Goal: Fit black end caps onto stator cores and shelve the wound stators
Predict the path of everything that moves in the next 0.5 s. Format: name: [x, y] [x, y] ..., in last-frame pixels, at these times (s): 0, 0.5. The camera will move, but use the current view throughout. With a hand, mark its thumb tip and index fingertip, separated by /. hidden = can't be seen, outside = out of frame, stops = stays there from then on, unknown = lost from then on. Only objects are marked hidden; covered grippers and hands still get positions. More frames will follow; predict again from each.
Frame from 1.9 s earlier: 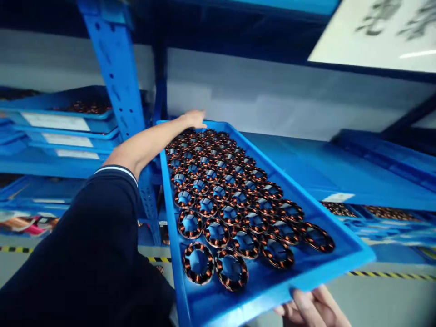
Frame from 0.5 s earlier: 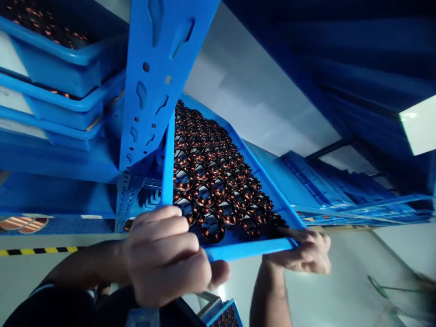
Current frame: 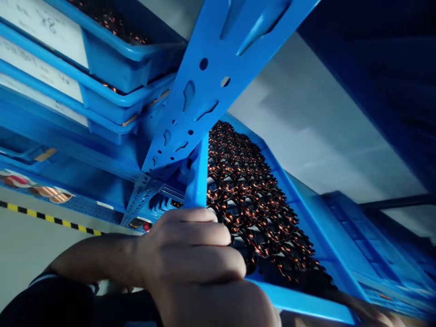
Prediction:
blue tray of wound stators: [252, 209] [241, 179]
left hand: [260, 277]/[206, 293] [237, 218]/[211, 219]

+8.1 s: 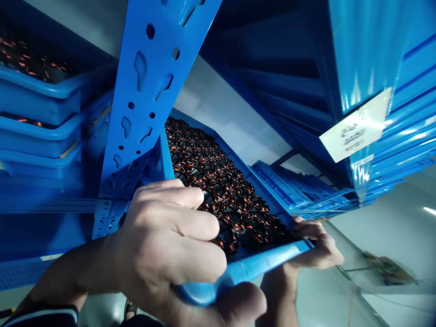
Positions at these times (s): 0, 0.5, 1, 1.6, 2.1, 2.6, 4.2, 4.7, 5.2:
blue tray of wound stators: [218, 191] [212, 168] [200, 138] [209, 140] stops
blue tray of wound stators: hidden hidden hidden hidden outside hidden hidden outside [347, 289]
left hand: [258, 275]/[167, 278] [211, 205]/[217, 194] [190, 131]/[198, 116] [174, 138]/[173, 125] [178, 277]/[176, 275] outside unknown
right hand: [311, 230]/[299, 244] [299, 212]/[281, 217] [251, 159]/[239, 168] [255, 169]/[237, 163] [175, 286]/[175, 288] unknown

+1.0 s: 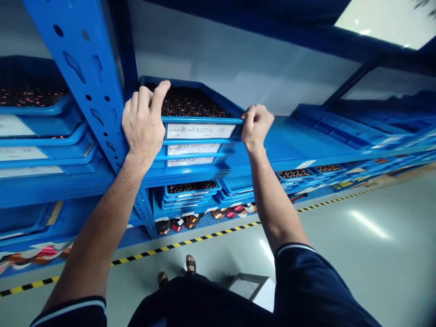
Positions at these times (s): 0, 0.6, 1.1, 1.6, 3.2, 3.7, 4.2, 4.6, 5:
blue tray of wound stators: hidden hidden outside hidden hidden outside [427, 230] outside [387, 140]
left hand: [157, 103]/[164, 86] [149, 115]/[148, 105] [214, 238]/[212, 237] [225, 322]/[221, 316] unknown
right hand: [252, 107]/[242, 122] [253, 116]/[235, 118] [213, 245]/[214, 246] unknown

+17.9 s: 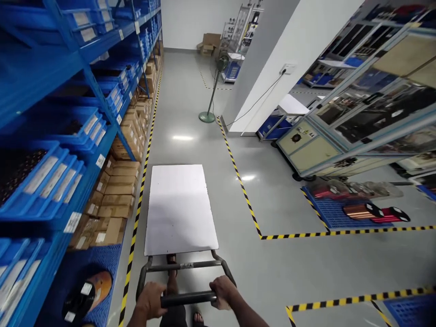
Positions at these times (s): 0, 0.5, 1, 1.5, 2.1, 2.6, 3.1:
white-topped push cart: [179, 207] [181, 164] [180, 133] [179, 111] [179, 89] [177, 75] [181, 66]
right hand: [208, 297]/[213, 293] [203, 216]/[205, 213] unknown

